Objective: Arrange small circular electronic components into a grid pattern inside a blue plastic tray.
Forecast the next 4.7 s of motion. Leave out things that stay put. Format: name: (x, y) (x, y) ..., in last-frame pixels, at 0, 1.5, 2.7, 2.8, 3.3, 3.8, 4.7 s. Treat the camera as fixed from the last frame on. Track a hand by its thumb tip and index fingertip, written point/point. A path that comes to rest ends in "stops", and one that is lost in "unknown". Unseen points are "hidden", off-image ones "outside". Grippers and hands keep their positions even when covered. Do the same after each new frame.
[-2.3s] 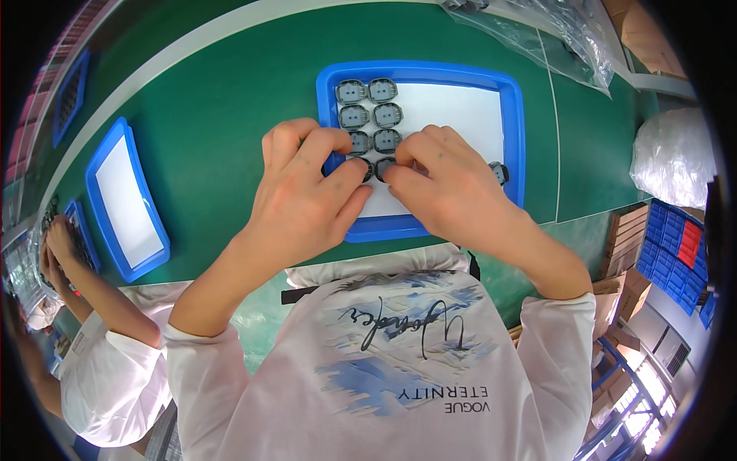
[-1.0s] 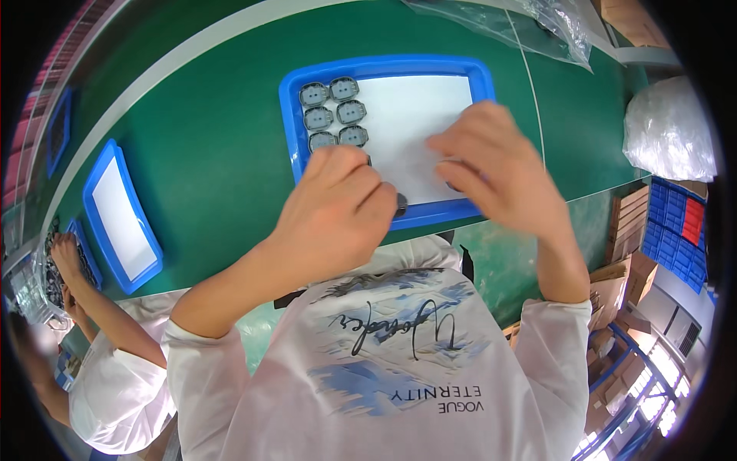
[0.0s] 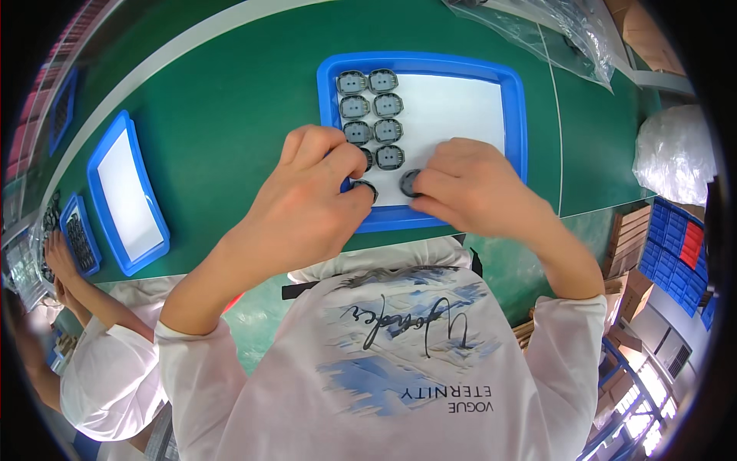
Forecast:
gray round electronic component: (412, 182) (392, 184) stops
gray round electronic component: hidden hidden hidden hidden hidden (367, 26) (439, 84)
gray round electronic component: hidden hidden (476, 3) (494, 18) (525, 70) (542, 133) (535, 129)
left hand: (355, 208)/(352, 201) (303, 65)/(298, 54) (444, 28)/(441, 13) (465, 14)/outside (517, 46)/(515, 42) (366, 23)/(373, 10) (426, 96)/(431, 86)
right hand: (424, 204)/(422, 191) (450, 131)/(453, 110) (466, 12)/outside (475, 23)/(481, 6) (509, 66)/(523, 64) (534, 139)/(537, 110) (542, 144)/(540, 129)

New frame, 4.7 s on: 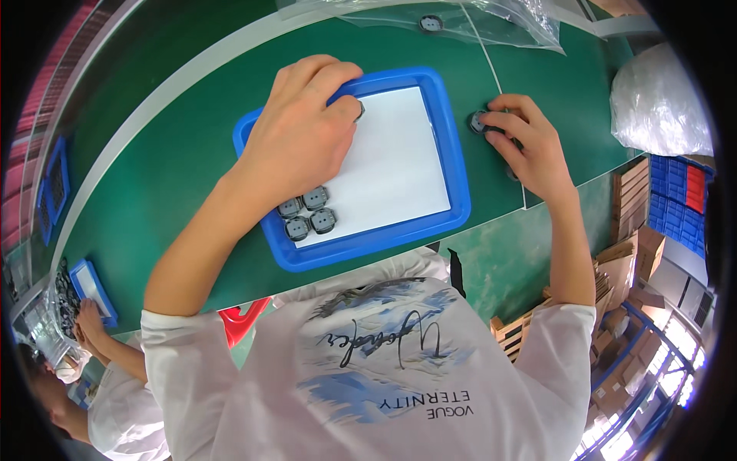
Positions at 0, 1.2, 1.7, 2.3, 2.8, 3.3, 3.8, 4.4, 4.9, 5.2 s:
gray round electronic component: (479, 122) (380, 102) stops
gray round electronic component: (514, 173) (514, 173) (485, 126) (404, 96) stops
gray round electronic component: (431, 23) (431, 23) (431, 23) (431, 23) (453, 38) (488, 112) (491, 111) (490, 110) (370, 140) (363, 131)
gray round electronic component: hidden hidden hidden hidden hidden (279, 20) (238, 81) (204, 153) (340, 136) (336, 137)
left hand: (346, 124)/(347, 113) (325, 130)/(333, 76) (242, 108)/(231, 74) (238, 105)/(233, 79) outside (273, 28)/(295, 1) (205, 164)/(216, 129) (208, 156)/(201, 146) (332, 160)/(331, 160) (337, 156)/(329, 157)
right hand: (494, 134)/(488, 119) (518, 148)/(513, 108) (490, 149)/(493, 132) (432, 101)/(425, 85) (457, 51)/(454, 26) (490, 127)/(495, 103) (494, 126)/(493, 113) (497, 123)/(493, 110) (386, 156)/(384, 151) (376, 147)/(375, 140)

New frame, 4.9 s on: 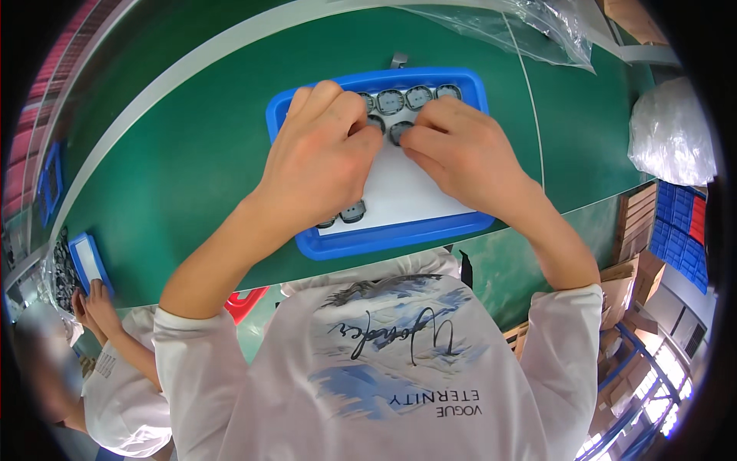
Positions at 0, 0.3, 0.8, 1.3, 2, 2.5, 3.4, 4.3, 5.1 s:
gray round electronic component: (400, 59) (400, 59) (396, 56) (393, 53) (245, 119) (229, 138) (376, 163) (366, 160) (366, 160)
gray round electronic component: hidden hidden hidden (491, 22) (517, 148) (514, 147) (411, 162) (396, 155) (396, 155)
gray round electronic component: hidden hidden hidden hidden (524, 109) (524, 109) (524, 109) (526, 108) (533, 169)
left hand: (363, 149)/(363, 149) (368, 146)/(361, 146) (403, 41)/(400, 35) (382, 42)/(377, 36) (253, 143)/(245, 124) (235, 147)/(229, 135) (365, 184)/(370, 174) outside (229, 182)/(222, 177)
right hand: (416, 151)/(415, 146) (407, 141)/(408, 134) outside (482, 32)/(491, 18) (520, 164)/(526, 148) (517, 164)/(518, 153) (433, 174)/(430, 169) (514, 111)/(514, 89) (529, 169)/(533, 162)

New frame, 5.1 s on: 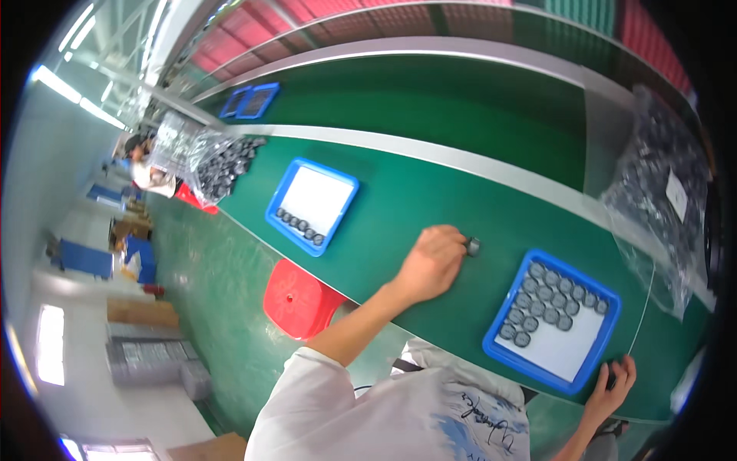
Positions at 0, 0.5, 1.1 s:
gray round electronic component: (472, 245) (494, 222) (494, 234)
left hand: (462, 259)/(463, 253) (497, 255)/(497, 243) (487, 246)/(493, 237)

